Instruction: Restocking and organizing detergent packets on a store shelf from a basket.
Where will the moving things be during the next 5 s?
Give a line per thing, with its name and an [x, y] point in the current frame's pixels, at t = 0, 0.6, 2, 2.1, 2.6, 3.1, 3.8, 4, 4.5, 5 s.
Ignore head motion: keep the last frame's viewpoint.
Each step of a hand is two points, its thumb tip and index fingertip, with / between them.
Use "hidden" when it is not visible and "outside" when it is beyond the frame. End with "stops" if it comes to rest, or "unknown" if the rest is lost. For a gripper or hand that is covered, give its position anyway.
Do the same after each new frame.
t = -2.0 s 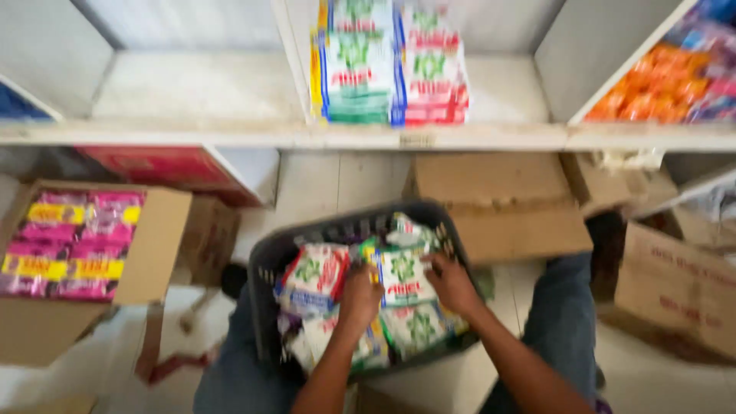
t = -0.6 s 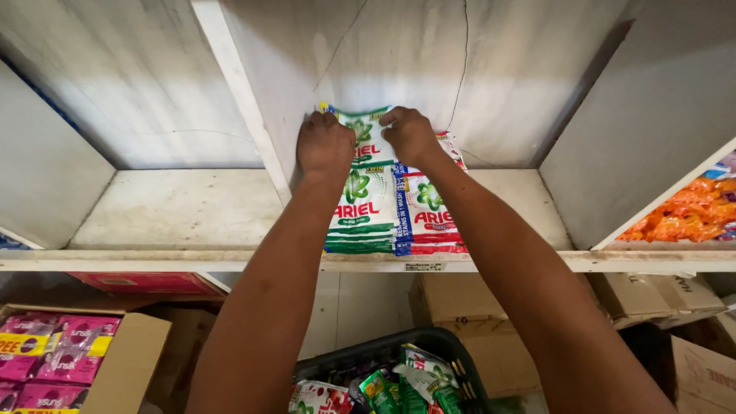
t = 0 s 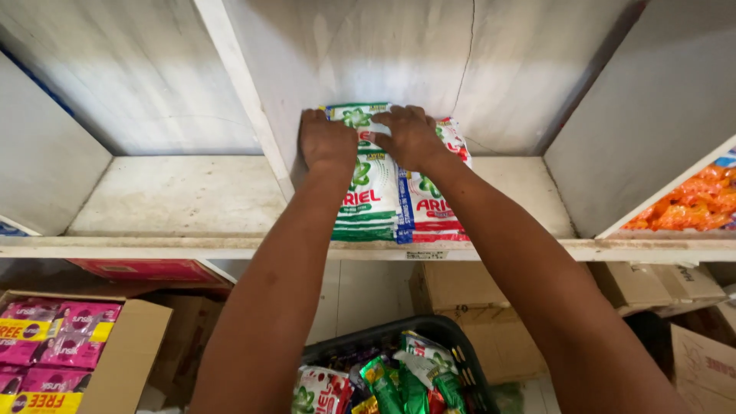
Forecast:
green and white Ariel detergent packet: [358, 127] [358, 145] [358, 145] [358, 145] [358, 145] [358, 145] [358, 145] [358, 145] [358, 145] hidden
green and white Ariel detergent packet: outside outside outside outside outside outside outside outside [406, 249] [377, 125]
left hand: [341, 139]/[337, 140] outside/[372, 413] outside outside outside outside outside outside [363, 266]/[361, 234] [352, 128]/[346, 130]
right hand: [373, 141]/[376, 120] outside outside/[430, 389] outside/[430, 393] outside outside/[440, 380] outside/[440, 401] outside/[438, 398] [440, 235]/[436, 215] [404, 119]/[403, 105]

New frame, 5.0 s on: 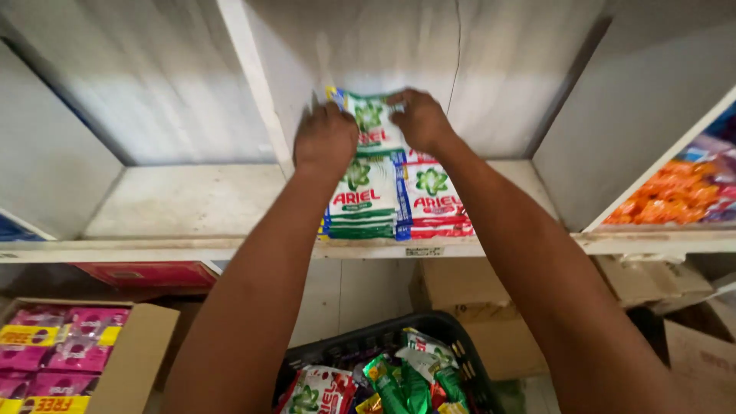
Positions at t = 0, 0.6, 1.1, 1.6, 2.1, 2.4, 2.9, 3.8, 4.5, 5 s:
green and white Ariel detergent packet: [367, 122] [358, 121] [356, 126] [344, 116] stops
green and white Ariel detergent packet: outside outside outside outside outside outside [424, 403] [403, 386] [410, 363] [387, 259]
left hand: [345, 125]/[339, 127] [333, 137]/[327, 131] [339, 135]/[331, 134] [363, 207]/[357, 207] [373, 401]/[375, 391] [406, 411]/[403, 397] [406, 408]/[398, 397] [384, 397]/[387, 394] [384, 385]/[379, 387] [344, 288]/[346, 271]
right hand: [392, 117]/[391, 105] [379, 114]/[378, 109] [381, 124]/[375, 114] [423, 203]/[419, 197] [437, 401]/[431, 397] [426, 394]/[421, 387] [430, 385]/[429, 376] [425, 412]/[426, 385] [439, 364]/[444, 344] [423, 254]/[428, 241]

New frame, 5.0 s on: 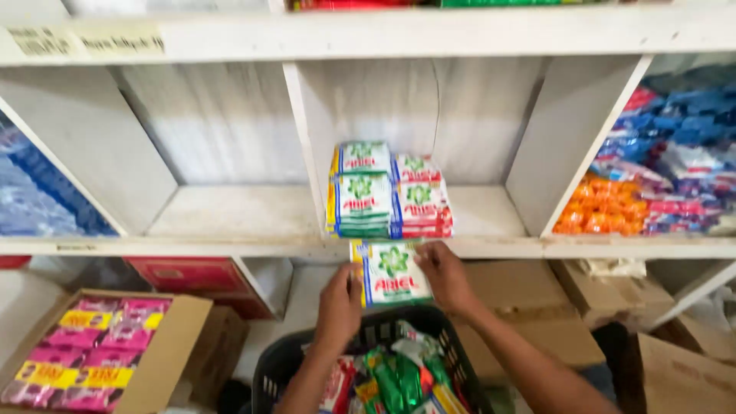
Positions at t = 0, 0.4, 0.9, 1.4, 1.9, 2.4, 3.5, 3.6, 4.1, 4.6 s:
green and white Ariel detergent packet: [391, 271] [374, 195] [363, 189] [363, 191] [365, 195] [364, 191] hidden hidden hidden hidden
green and white Ariel detergent packet: [426, 398] [426, 398] [426, 398] [426, 398] [426, 398] [426, 398] [429, 412] [431, 411] [426, 393] [405, 366]
left hand: [357, 279]/[358, 267] [344, 206]/[350, 189] [344, 209]/[344, 202] [346, 207]/[347, 201] [356, 227]/[361, 184] [356, 223]/[358, 180] [406, 390]/[404, 386] [420, 396]/[415, 389] [410, 389]/[406, 386] [386, 368]/[390, 366]
right hand: [419, 261]/[422, 252] [397, 183]/[398, 184] [378, 190]/[380, 181] [375, 230]/[366, 189] [362, 181]/[362, 169] [365, 173]/[367, 165] [426, 378]/[423, 375] [430, 374]/[426, 370] [423, 367]/[425, 357] [420, 368]/[426, 347]

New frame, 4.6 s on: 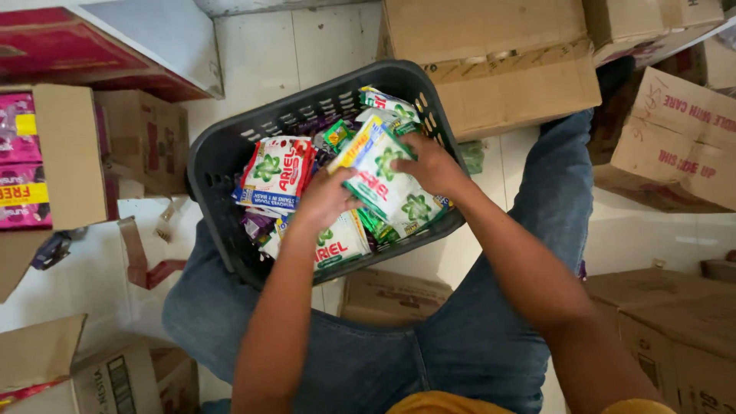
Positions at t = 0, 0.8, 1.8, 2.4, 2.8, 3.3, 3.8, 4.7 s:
green and white Ariel detergent packet: [375, 166] [369, 138] outside outside outside outside outside hidden
green and white Ariel detergent packet: [417, 210] [417, 210] [417, 210] [417, 210] [417, 210] [417, 210] [417, 210] [407, 198]
left hand: [352, 168]/[356, 163] [348, 156]/[338, 141] outside outside outside [367, 144]/[357, 134] [380, 201]/[374, 191] [388, 192]/[369, 181]
right hand: [393, 165]/[402, 139] [402, 143]/[408, 125] outside outside outside [394, 157]/[386, 152] [390, 201]/[389, 202] [399, 160]/[394, 152]

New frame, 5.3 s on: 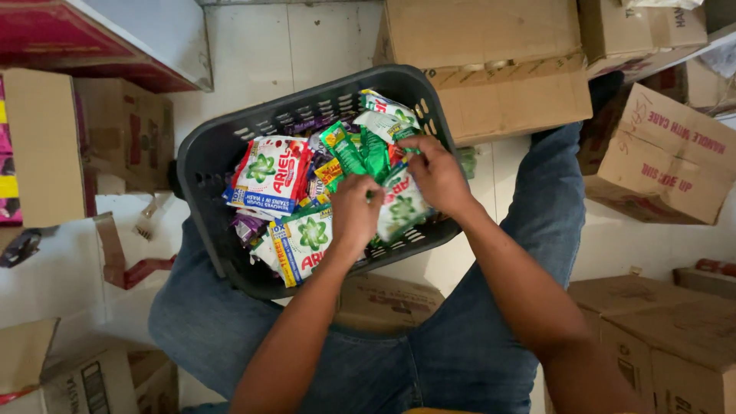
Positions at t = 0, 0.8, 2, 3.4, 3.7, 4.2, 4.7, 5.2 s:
green and white Ariel detergent packet: [401, 204] [400, 214] [364, 158] [370, 124] outside outside outside outside
left hand: [382, 192]/[376, 193] [383, 196]/[378, 183] [345, 172]/[346, 167] [329, 134]/[325, 127] outside outside outside outside
right hand: [412, 160]/[401, 146] [402, 175]/[400, 171] [393, 174]/[391, 161] [405, 117]/[400, 113] outside outside outside outside

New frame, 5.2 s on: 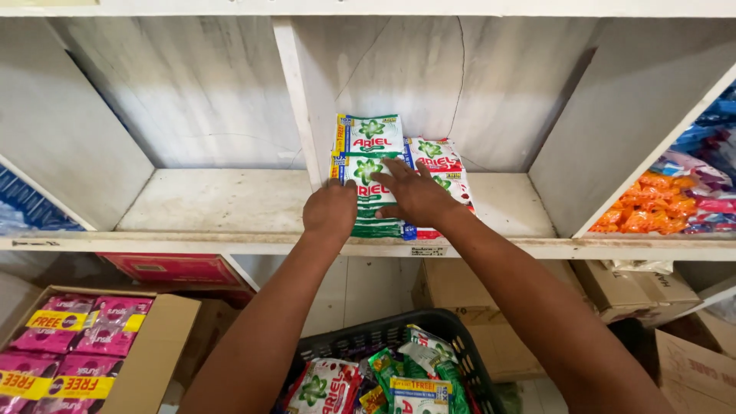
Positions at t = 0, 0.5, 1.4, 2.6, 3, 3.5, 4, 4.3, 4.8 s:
green and white Ariel detergent packet: [367, 179] [386, 184] stops
green and white Ariel detergent packet: [420, 398] [420, 398] [419, 408] [415, 391] [419, 386] [412, 306] [390, 166] [378, 142] [375, 139]
left hand: [345, 197]/[346, 191] [420, 393]/[412, 371] [398, 399]/[379, 394] [393, 398]/[395, 392] [395, 410]/[391, 398] [378, 323]/[371, 303] [363, 184]/[365, 170] [362, 141]/[357, 140] [363, 160]/[358, 156]
right hand: [378, 217]/[373, 175] [440, 403]/[437, 403] outside/[429, 406] [439, 385]/[437, 378] [446, 396]/[446, 387] [440, 309]/[445, 265] [416, 178]/[410, 170] [399, 145]/[393, 140] [396, 149]/[392, 141]

